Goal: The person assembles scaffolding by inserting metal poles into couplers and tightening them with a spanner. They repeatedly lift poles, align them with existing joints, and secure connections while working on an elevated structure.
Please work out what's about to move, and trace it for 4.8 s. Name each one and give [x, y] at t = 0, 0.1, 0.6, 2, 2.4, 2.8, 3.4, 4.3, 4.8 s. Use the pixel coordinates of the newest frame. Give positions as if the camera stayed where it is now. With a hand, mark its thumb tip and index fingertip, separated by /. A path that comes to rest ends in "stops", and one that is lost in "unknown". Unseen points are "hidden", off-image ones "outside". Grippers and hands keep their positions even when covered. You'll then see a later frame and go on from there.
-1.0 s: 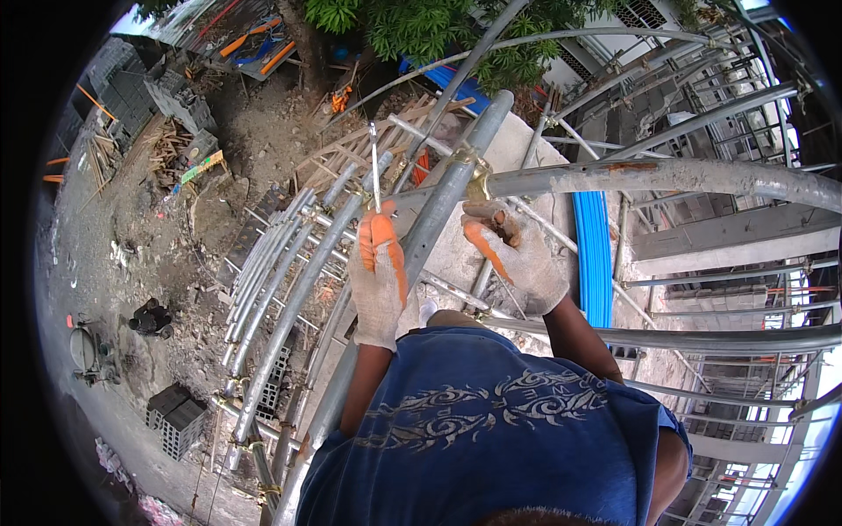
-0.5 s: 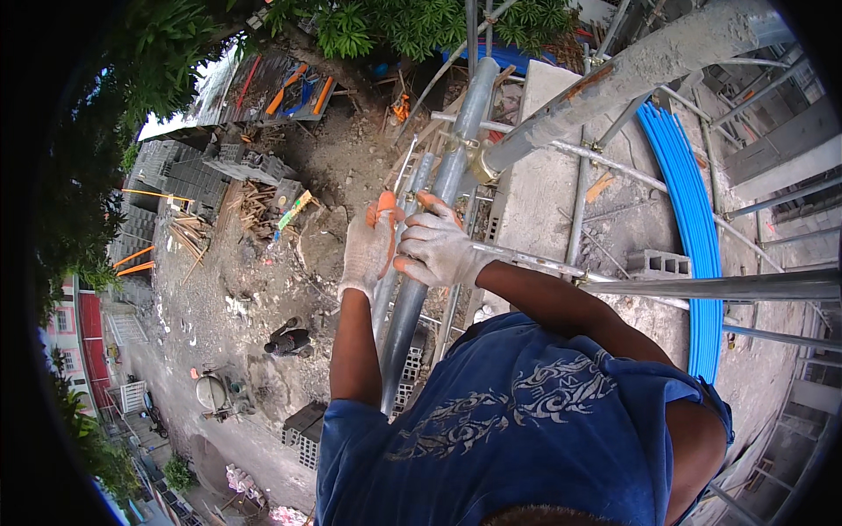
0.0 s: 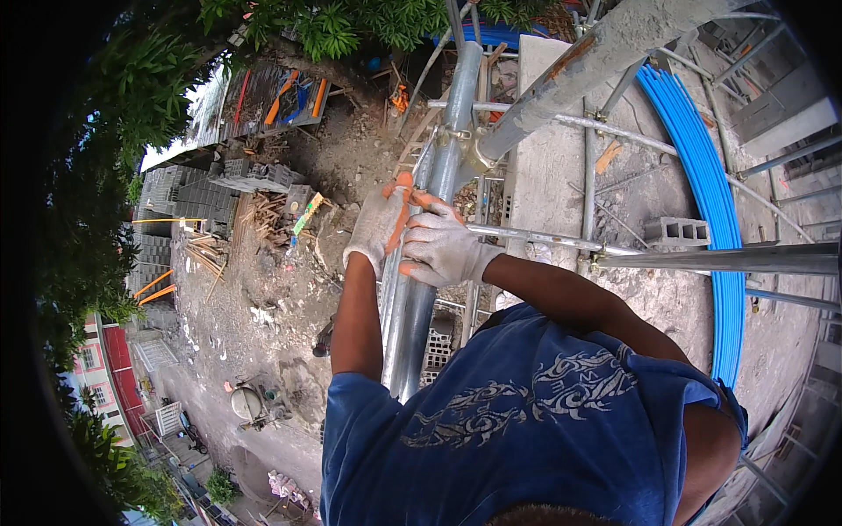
silver metal spanner: [420, 158] [421, 156] [420, 155] [424, 167] [424, 173] [426, 162] [425, 166] [418, 167] [402, 167]
left hand: [407, 186]/[412, 198] [409, 187]/[413, 201] [415, 188]/[411, 204] [422, 210]/[413, 213] [421, 217]/[415, 218] [419, 202]/[407, 200] [419, 196]/[420, 211] [412, 194]/[404, 209] [405, 203]/[388, 213]
right hand: [409, 270]/[412, 255] [407, 271]/[413, 256] [405, 269]/[411, 256] [618, 48]/[583, 31] [662, 88]/[599, 58] [647, 42]/[561, 5] [668, 41]/[574, 45] [422, 266]/[419, 247] [396, 258]/[397, 252]

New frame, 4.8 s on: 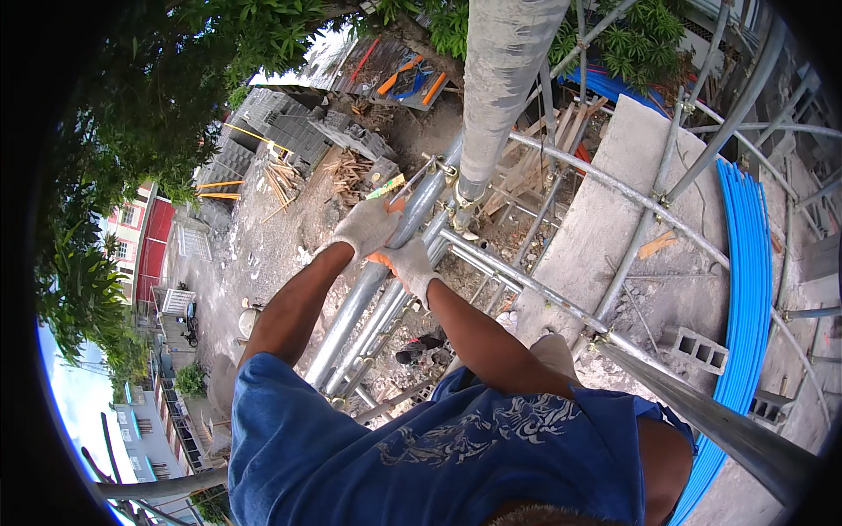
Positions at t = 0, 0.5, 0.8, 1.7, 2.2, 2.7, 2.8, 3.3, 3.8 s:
left hand: [398, 212]/[387, 215] [415, 246]/[406, 213] [416, 229]/[408, 225] [428, 219]/[426, 215] [438, 172]/[439, 191] [441, 200]/[442, 184] [431, 211]/[434, 186] [401, 229]/[404, 205] [390, 254]/[395, 225]
right hand: [371, 251]/[377, 248] [562, 163]/[572, 123] [596, 174]/[504, 23] [564, 177]/[482, 46] [628, 35]/[546, 1] [474, 247]/[478, 217] [430, 304]/[427, 281] [364, 304]/[361, 297] [354, 317]/[354, 298]

